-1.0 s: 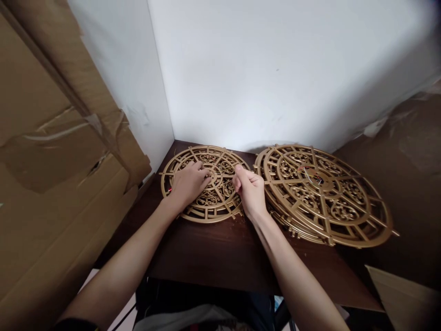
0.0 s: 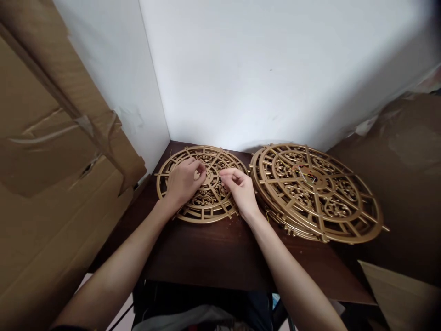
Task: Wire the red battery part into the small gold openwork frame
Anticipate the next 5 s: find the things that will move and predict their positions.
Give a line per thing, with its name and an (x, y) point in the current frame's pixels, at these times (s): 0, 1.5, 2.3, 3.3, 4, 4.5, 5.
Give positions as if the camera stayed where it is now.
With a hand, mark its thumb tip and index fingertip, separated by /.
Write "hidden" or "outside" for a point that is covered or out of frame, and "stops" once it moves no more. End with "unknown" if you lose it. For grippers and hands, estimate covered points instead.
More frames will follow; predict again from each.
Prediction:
red cylindrical battery pack: hidden hidden (187, 166) hidden (193, 170) (198, 175) (196, 172)
left hand: (204, 172)/(204, 174) (213, 173)/(213, 176) (200, 160)/(202, 158) (205, 176)/(205, 178) (208, 170)/(207, 171) (216, 173)/(215, 173) (214, 172)/(215, 169)
right hand: (222, 176)/(220, 175) (216, 177)/(214, 168) (221, 171)/(221, 171) (221, 173)/(224, 170) (222, 171)/(224, 172) (216, 173)/(217, 174) (213, 174)/(214, 175)

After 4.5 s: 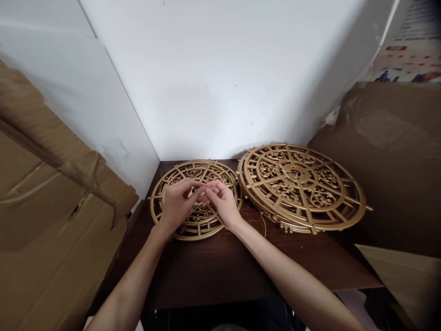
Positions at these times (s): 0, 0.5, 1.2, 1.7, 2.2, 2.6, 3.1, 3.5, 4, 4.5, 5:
red cylindrical battery pack: (188, 193) (186, 190) (184, 190) (185, 191) (184, 197) (189, 189) (188, 193) (191, 191) (193, 189) (194, 194) (197, 192)
left hand: (204, 187)/(205, 188) (203, 186)/(203, 183) (203, 187)/(201, 187) (203, 187)/(201, 188) (186, 197)/(184, 176) (187, 187)/(182, 170) (196, 180)/(191, 174) (200, 182)/(197, 177) (206, 188)/(202, 180) (209, 191)/(207, 180) (209, 191)/(206, 186)
right hand: (203, 188)/(206, 188) (201, 189)/(204, 190) (202, 191)/(202, 191) (202, 191)/(202, 191) (204, 188)/(205, 189) (204, 187)/(205, 188) (192, 203)/(192, 204) (199, 193)/(199, 195) (208, 185)/(207, 185) (207, 187)/(204, 187) (209, 188)/(204, 189)

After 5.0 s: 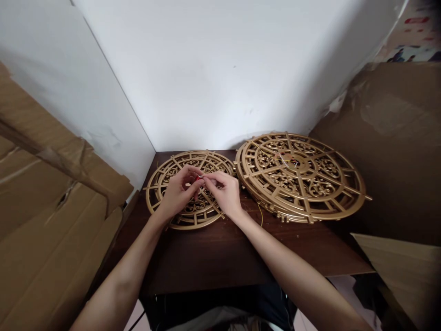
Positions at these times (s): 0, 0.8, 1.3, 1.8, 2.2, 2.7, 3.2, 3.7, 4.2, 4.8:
red cylindrical battery pack: (193, 183) (192, 181) (188, 182) (179, 191) (179, 186) (180, 187) (179, 187) (179, 186) (181, 184) (182, 184)
left hand: (206, 182)/(202, 176) (204, 181)/(201, 177) (202, 177)/(197, 173) (185, 167)/(181, 167) (179, 168)/(175, 168) (177, 168)/(175, 169) (175, 169)/(173, 170) (176, 166)/(173, 169) stops
right hand: (205, 179)/(200, 180) (206, 178)/(202, 175) (202, 184)/(199, 182) (198, 190)/(195, 192) (191, 201)/(190, 204) (187, 205)/(189, 207) (186, 200)/(188, 205) (187, 198)/(190, 203) (190, 196)/(193, 202) (190, 198)/(195, 205)

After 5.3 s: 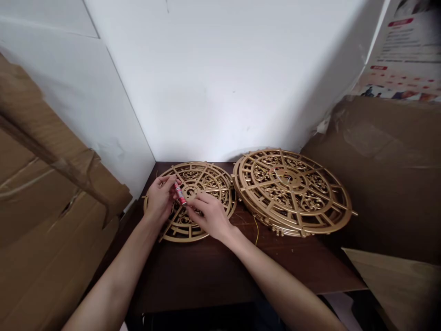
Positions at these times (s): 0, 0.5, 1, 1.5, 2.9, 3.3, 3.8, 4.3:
red cylindrical battery pack: (179, 193) (177, 193) (179, 194) (181, 196) (182, 196) (179, 197) (180, 213) (174, 213)
left hand: (179, 178)/(172, 179) (176, 177)/(169, 179) (177, 178)/(170, 180) (178, 177)/(170, 179) (180, 177)/(174, 181) (180, 176)/(174, 178) (196, 190)/(193, 190) (198, 190)/(200, 186)
right hand: (188, 208)/(186, 210) (186, 211)/(183, 210) (187, 210)/(186, 213) (187, 209)/(189, 211) (188, 212)/(189, 213) (193, 202)/(192, 204) (198, 198)/(196, 200) (204, 188)/(204, 189)

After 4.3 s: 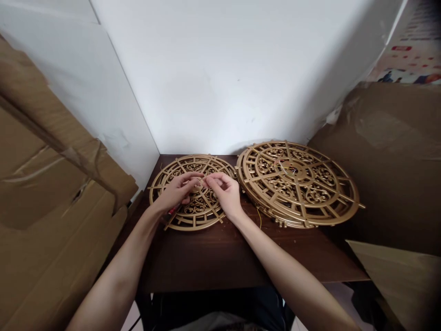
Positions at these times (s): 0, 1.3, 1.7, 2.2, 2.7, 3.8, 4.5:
red cylindrical battery pack: (178, 202) (185, 187) (185, 186) (177, 195) hidden (181, 197) (180, 197)
left hand: (201, 181)/(203, 177) (203, 187)/(205, 177) (201, 187)/(196, 168) (194, 183)/(191, 171) unknown
right hand: (207, 178)/(207, 180) (202, 186)/(207, 195) (199, 189)/(202, 198) (205, 190)/(200, 187) (215, 177)/(213, 173) (203, 183)/(204, 186) (202, 187)/(203, 189)

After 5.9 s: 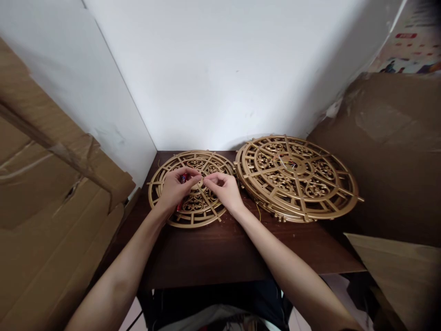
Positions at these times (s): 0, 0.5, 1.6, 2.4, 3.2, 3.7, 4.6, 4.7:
red cylindrical battery pack: (181, 192) (185, 192) (186, 189) (187, 182) (188, 178) (184, 178) (184, 170) (189, 171)
left hand: (203, 178)/(200, 177) (207, 182)/(204, 172) (196, 169)/(196, 167) (206, 179)/(208, 173) (205, 179)/(198, 169) (203, 178)/(190, 170) (191, 171)/(185, 168) (196, 172)/(192, 169)
right hand: (203, 180)/(204, 183) (206, 176)/(208, 179) stops

